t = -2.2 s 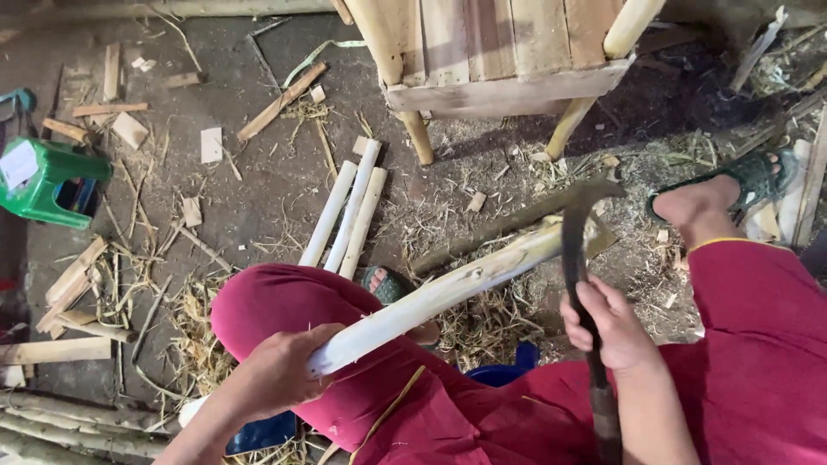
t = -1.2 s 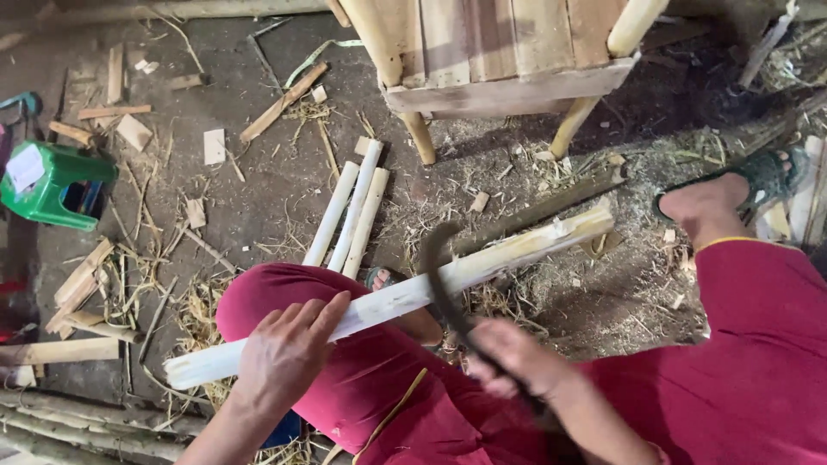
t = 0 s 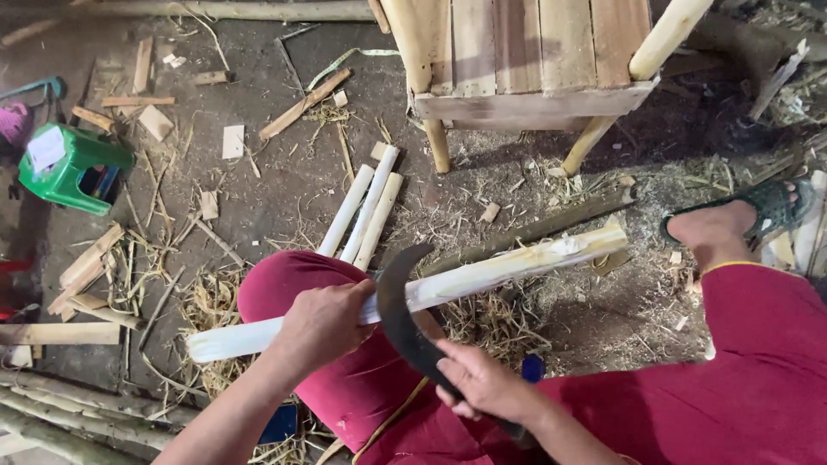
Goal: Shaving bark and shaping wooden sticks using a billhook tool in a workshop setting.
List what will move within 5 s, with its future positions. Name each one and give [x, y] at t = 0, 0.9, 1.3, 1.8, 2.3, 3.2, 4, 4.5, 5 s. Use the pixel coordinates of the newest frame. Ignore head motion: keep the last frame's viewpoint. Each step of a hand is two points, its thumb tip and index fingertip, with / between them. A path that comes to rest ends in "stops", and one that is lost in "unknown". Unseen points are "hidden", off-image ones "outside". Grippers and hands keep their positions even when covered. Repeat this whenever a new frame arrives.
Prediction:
long peeled wooden stick: [416, 294] [412, 295] [389, 317] [360, 317] [356, 334] [377, 361] [342, 365] [344, 363] [347, 380]
curved billhook: [433, 362] [525, 326] [503, 324] [533, 317] [580, 328] [485, 338] [585, 327] [575, 320] [480, 354]
left hand: [361, 319]/[367, 293] [431, 323]/[420, 301] [393, 334]/[395, 273] [359, 348]/[370, 315] [350, 354]/[368, 320] [432, 345]/[452, 314] [420, 353]/[434, 318] [410, 366]/[438, 313] [414, 364]/[438, 326]
right hand: [445, 356]/[425, 339] [525, 312]/[496, 288] [504, 317]/[511, 318] [519, 299]/[503, 297] [573, 295]/[555, 297] [502, 333]/[478, 308] [574, 309]/[569, 262] [557, 309]/[562, 257] [480, 349]/[494, 280]

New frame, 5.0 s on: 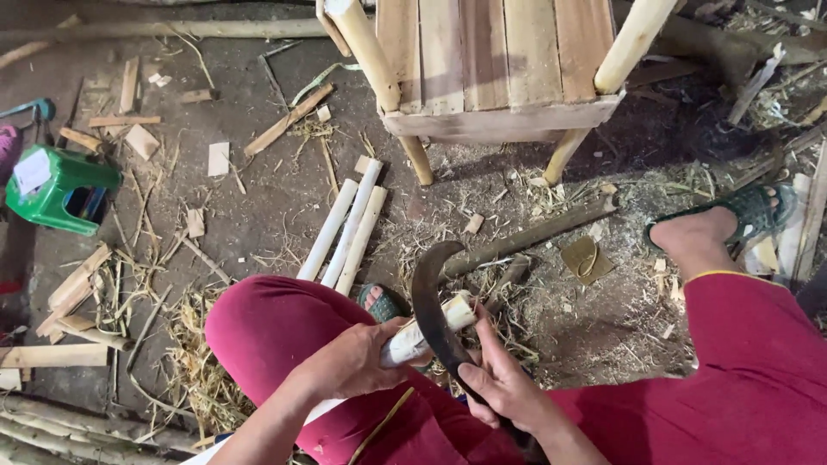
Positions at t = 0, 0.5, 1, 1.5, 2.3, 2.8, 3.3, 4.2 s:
long peeled wooden stick: [329, 398] [294, 374] [294, 367] [286, 369] [330, 380] [330, 379] [336, 369] [324, 372]
curved billhook: [463, 368] [479, 364] [471, 373] [562, 346] [472, 348] [485, 361] [557, 333] [491, 345]
left hand: [398, 380]/[422, 340] [404, 345]/[419, 307] [421, 356]/[405, 317] [416, 355]/[402, 313] [378, 388]/[387, 335] [380, 376]/[407, 319] [375, 380]/[401, 329] [375, 372]/[406, 319]
right hand: [462, 364]/[478, 293] [481, 371]/[486, 314] [484, 368]/[454, 374] [559, 334]/[534, 333] [470, 345]/[452, 347] [474, 351]/[463, 352] [552, 306]/[539, 307] [485, 332]/[468, 333]

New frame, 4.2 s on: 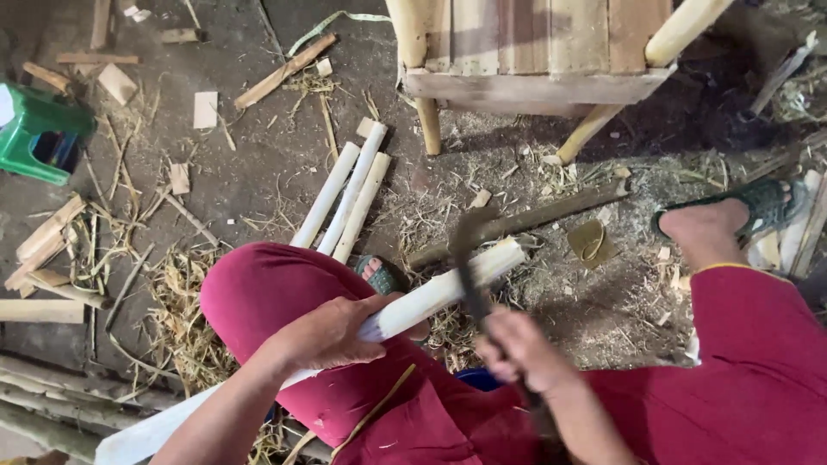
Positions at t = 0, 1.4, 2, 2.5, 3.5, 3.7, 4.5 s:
long peeled wooden stick: [320, 353] [346, 344] [354, 342] [339, 353] [338, 359] [330, 362] [329, 360]
curved billhook: [491, 333] [413, 370] [446, 351] [472, 341] [437, 360] [535, 327] [512, 345]
left hand: [374, 355]/[408, 302] [378, 366]/[417, 325] [377, 363]/[396, 341] [376, 366]/[411, 339] [381, 370]/[397, 348] [378, 374]/[409, 335] [377, 373]/[416, 330]
right hand: [487, 320]/[468, 319] [415, 369]/[411, 380] [446, 349]/[425, 351] [467, 336]/[448, 333] [445, 357]/[438, 357] [527, 304]/[511, 297] [509, 338]/[532, 264]

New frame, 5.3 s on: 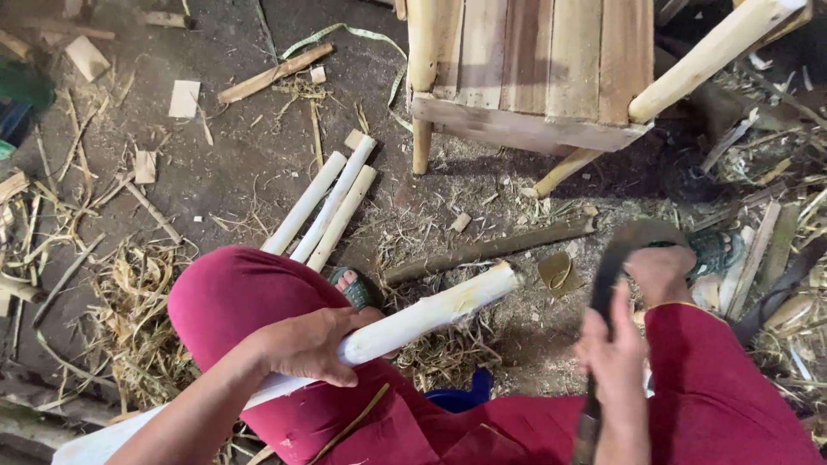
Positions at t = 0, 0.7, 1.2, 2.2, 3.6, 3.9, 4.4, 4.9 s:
long peeled wooden stick: [297, 369] [340, 341] [339, 340] [367, 341] [356, 341] [349, 340] [349, 344] [361, 335]
curved billhook: [597, 342] [580, 344] [466, 351] [428, 363] [447, 346] [507, 338] [487, 336] [465, 341]
left hand: [347, 385]/[387, 335] [338, 390]/[376, 318] [350, 350]/[378, 328] [384, 349]/[413, 327] [367, 358]/[404, 322] [364, 358]/[411, 315] stops
right hand: [579, 316]/[593, 280] [578, 328]/[587, 271] [458, 360]/[508, 290] [434, 370]/[425, 358] [446, 357]/[442, 343] [501, 318]/[488, 308] [483, 333]/[475, 307] [470, 334]/[455, 322]

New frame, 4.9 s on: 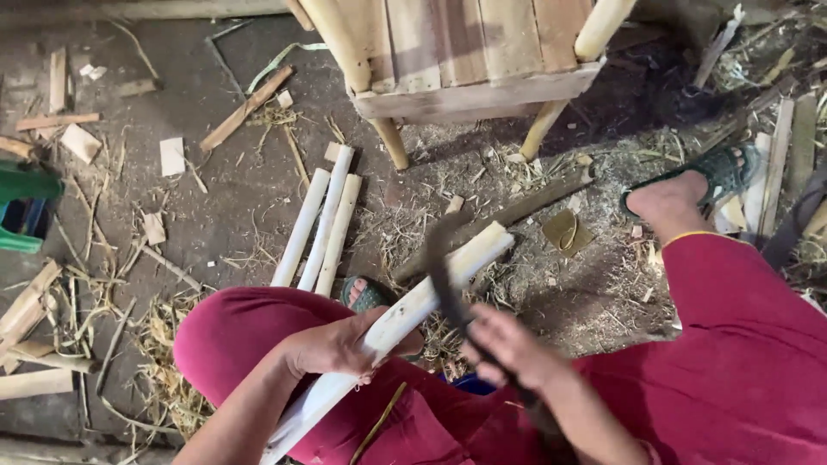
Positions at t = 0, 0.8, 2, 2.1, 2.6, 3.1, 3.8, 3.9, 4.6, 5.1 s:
long peeled wooden stick: [364, 351] [356, 358] [337, 249] [340, 252] [320, 261] [317, 267] [353, 268] [353, 268] [300, 270] [324, 270]
curved billhook: [470, 336] [490, 334] [477, 288] [478, 285] [556, 283] [587, 282] [481, 313] [473, 314] [549, 290] [483, 308]
left hand: [373, 375]/[410, 321] [370, 375]/[407, 319] [392, 245]/[396, 235] [404, 248]/[397, 237] [403, 257]/[392, 241] [371, 269]/[388, 246] [409, 263]/[433, 252] [409, 281]/[428, 260] [375, 274]/[386, 260] [386, 284]/[399, 261]
right hand: [473, 329]/[458, 319] [499, 333]/[476, 295] [476, 276]/[461, 277] [476, 277]/[462, 277] [547, 265]/[530, 263] [573, 252]/[556, 250] [476, 297]/[459, 273] [467, 303]/[451, 279] [536, 277]/[520, 256] [492, 306]/[472, 288]

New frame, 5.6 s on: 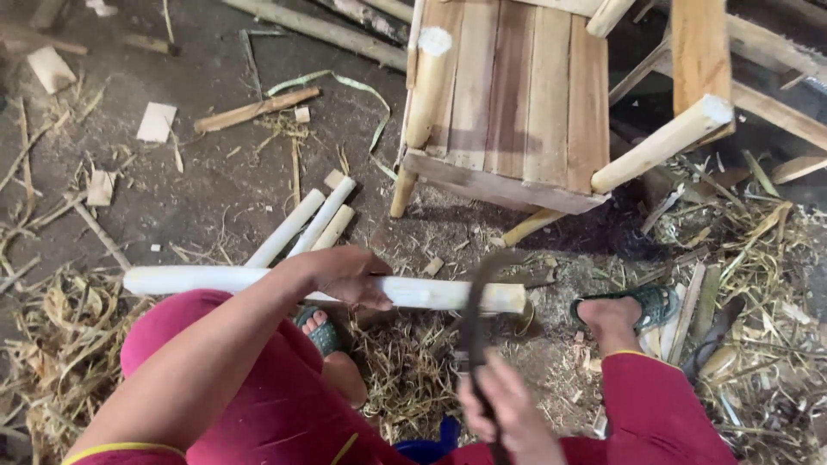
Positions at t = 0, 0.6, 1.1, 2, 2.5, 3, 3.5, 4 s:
long peeled wooden stick: [326, 287] [330, 275] [365, 286] [312, 277] [304, 284] [319, 278] [297, 261] [414, 266]
curved billhook: [476, 368] [527, 360] [446, 370] [469, 358] [448, 364] [492, 363] [529, 362] [502, 345]
left hand: [380, 308]/[389, 298] [381, 305]/[395, 291] [415, 311]/[418, 292] [385, 314]/[405, 290] [371, 313]/[387, 302] [371, 301]/[350, 283] [341, 269]/[337, 263] [379, 252]/[389, 152]
right hand: [480, 366]/[461, 352] [531, 344]/[514, 329] [455, 362]/[437, 352] [460, 351]/[444, 339] [438, 357]/[421, 344] [492, 311]/[486, 326] [511, 336]/[512, 361] [489, 353]/[482, 359]

